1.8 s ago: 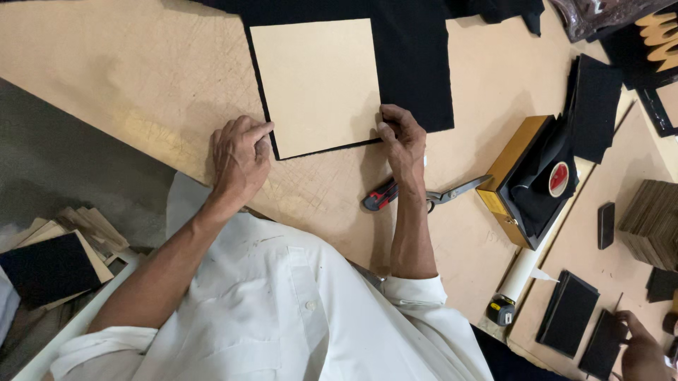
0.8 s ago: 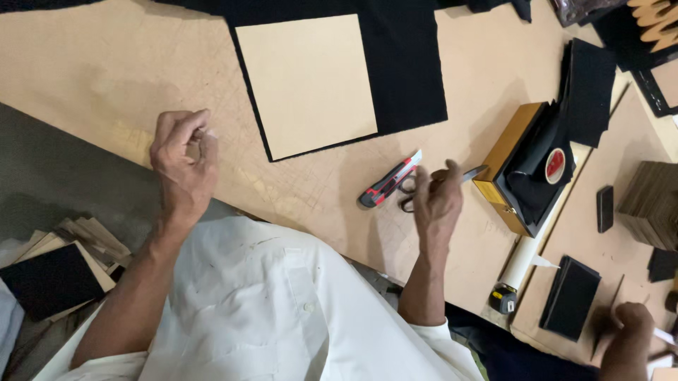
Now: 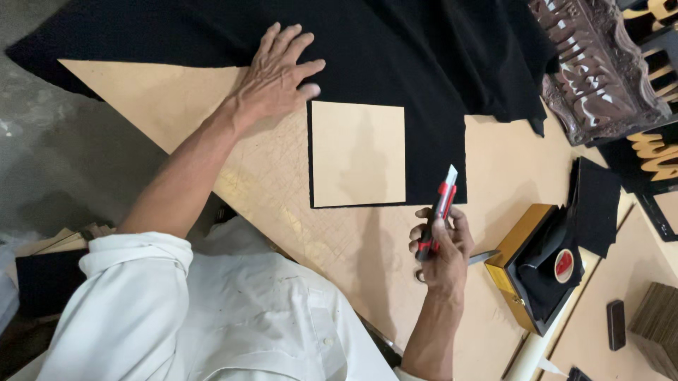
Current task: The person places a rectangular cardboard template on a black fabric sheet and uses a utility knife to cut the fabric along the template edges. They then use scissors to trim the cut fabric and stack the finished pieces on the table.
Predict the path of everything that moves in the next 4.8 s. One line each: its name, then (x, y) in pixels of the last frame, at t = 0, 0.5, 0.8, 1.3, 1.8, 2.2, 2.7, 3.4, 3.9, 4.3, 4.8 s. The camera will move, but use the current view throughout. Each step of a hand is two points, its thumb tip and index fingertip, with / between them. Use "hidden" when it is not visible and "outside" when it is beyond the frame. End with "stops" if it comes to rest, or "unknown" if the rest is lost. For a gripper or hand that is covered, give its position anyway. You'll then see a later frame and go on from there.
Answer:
red and grey utility knife: (440, 210) (379, 79) (423, 37) (334, 95) (333, 98) (331, 99) (362, 103) (424, 112) (422, 120) (410, 132) (410, 175)
left hand: (316, 94)/(319, 64) (319, 138)/(315, 71) (320, 143)/(317, 75) (321, 144)/(314, 73) (320, 144)/(315, 74) (318, 144)/(312, 74) (316, 144)/(311, 72) (312, 142)/(309, 74) (327, 136)/(327, 77) (369, 142)/(415, 113) (369, 139)/(419, 110)
right hand: (437, 220)/(439, 206) (395, 100)/(391, 77) (428, 68)/(426, 40) (360, 108)/(340, 86) (357, 108)/(339, 87) (362, 105)/(338, 85) (391, 111)/(372, 90) (450, 117)/(436, 103) (444, 137)/(437, 115) (413, 156)/(420, 143) (414, 197)/(421, 182)

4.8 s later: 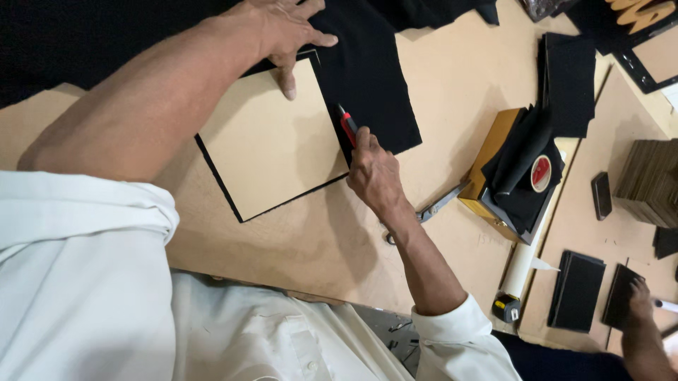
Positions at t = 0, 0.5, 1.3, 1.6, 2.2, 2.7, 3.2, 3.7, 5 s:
tan cardboard template: (274, 142) (274, 142) (277, 138) (272, 177) (261, 192) (260, 214) (271, 227) (266, 201) (266, 201)
red and grey utility knife: (350, 127) (379, 198) (443, 179) stops
tape roll with red core: (540, 174) (540, 174) (540, 174) (540, 174) (540, 174) (540, 174) (540, 174) (540, 174) (527, 167)
square black fabric piece: hidden hidden (324, 85) (281, 85) (283, 95) (268, 107) (295, 127) (368, 165) (537, 363)
left hand: (286, 99)/(334, 39) (290, 80)/(320, 33) (250, 124)/(223, 80) (236, 140)/(224, 107) (246, 152)/(228, 126) (253, 191)/(233, 152) (240, 175)/(222, 151) (231, 181)/(211, 166) (530, 316)/(541, 324)
right hand: (361, 151)/(364, 132) (393, 216)/(396, 206) (324, 173)/(346, 149) (326, 184)/(343, 166) (337, 186)/(339, 168) (320, 172)/(334, 164) (347, 188)/(346, 181) (415, 195)/(422, 176) (500, 186)/(518, 175)

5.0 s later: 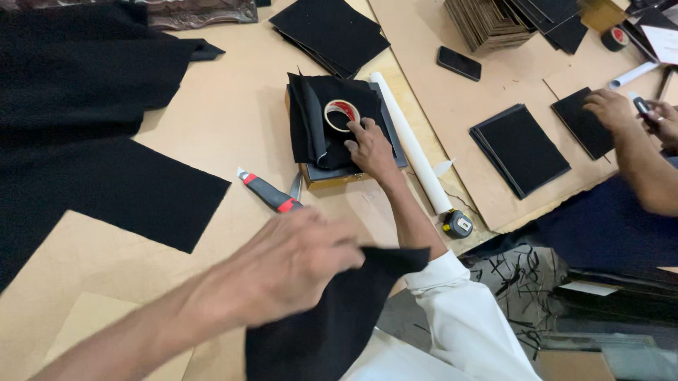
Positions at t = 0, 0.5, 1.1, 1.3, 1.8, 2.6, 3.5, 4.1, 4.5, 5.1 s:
tan cardboard template: (106, 328) (106, 328) (106, 328) (106, 328) (106, 328) (106, 328) (96, 365) outside (97, 376) (97, 376)
metal scissors: (296, 188) (296, 188) (296, 188) (296, 188) (296, 188) (309, 211) (284, 255) stops
tape roll with red core: (341, 115) (354, 157) (340, 112) stops
large black fabric sheet: (69, 127) (69, 127) (69, 127) (69, 127) (69, 127) outside outside outside outside outside
square black fabric piece: (323, 312) (379, 74) (317, 121) stops
left hand: (339, 259)/(357, 256) (361, 94)/(342, 54) (318, 207)/(305, 175) (284, 305)/(276, 284) outside outside outside/(139, 369) (204, 324)/(182, 314) (190, 292)/(169, 282) (214, 269)/(196, 258)
right hand: (349, 144)/(351, 123) (360, 189)/(365, 172) (341, 140)/(357, 111) (319, 194)/(324, 169) (245, 287)/(242, 263) (284, 231)/(308, 223) (228, 246)/(224, 230) (215, 250)/(209, 242) (296, 257)/(314, 227) (284, 234)/(294, 214)

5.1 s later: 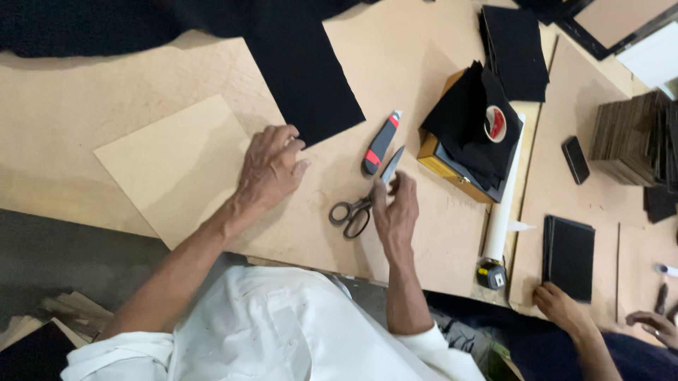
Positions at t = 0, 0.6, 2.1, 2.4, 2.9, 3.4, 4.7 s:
red and grey utility knife: (381, 144) (418, 56) (282, 28) (303, 24) (344, 17) (374, 26) (398, 72)
narrow black fabric offcut: hidden hidden hidden hidden (304, 85) (304, 85) (320, 135)
left hand: (305, 163)/(299, 143) (281, 58)/outside (279, 84)/(227, 17) (277, 85)/(226, 17) (277, 80)/(227, 13) (279, 69)/(221, 4) (308, 155)/(301, 150)
right hand: (376, 181)/(394, 172) (414, 73)/(412, 59) (302, 28)/(286, 13) (326, 20)/(312, 9) (369, 16)/(352, 4) (385, 44)/(389, 39) (327, 81)/(332, 58)

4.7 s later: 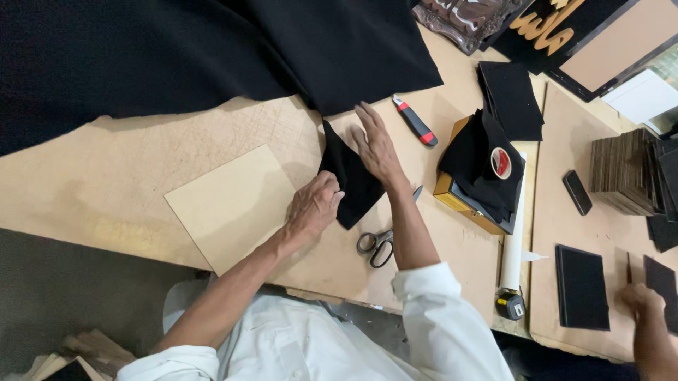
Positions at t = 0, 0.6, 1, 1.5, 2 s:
metal scissors: (383, 235) (383, 235) (383, 235) (398, 235) (400, 210)
narrow black fabric offcut: (352, 178) (322, 203) (343, 197) (333, 204) (310, 201)
left hand: (341, 195)/(336, 191) (323, 225)/(315, 219) (331, 174)/(312, 162) (329, 158)/(319, 144) (314, 167)/(302, 151)
right hand: (356, 132)/(359, 113) (361, 133)/(371, 112) (396, 205)/(417, 211) (392, 257)/(407, 249) (386, 231)/(391, 225)

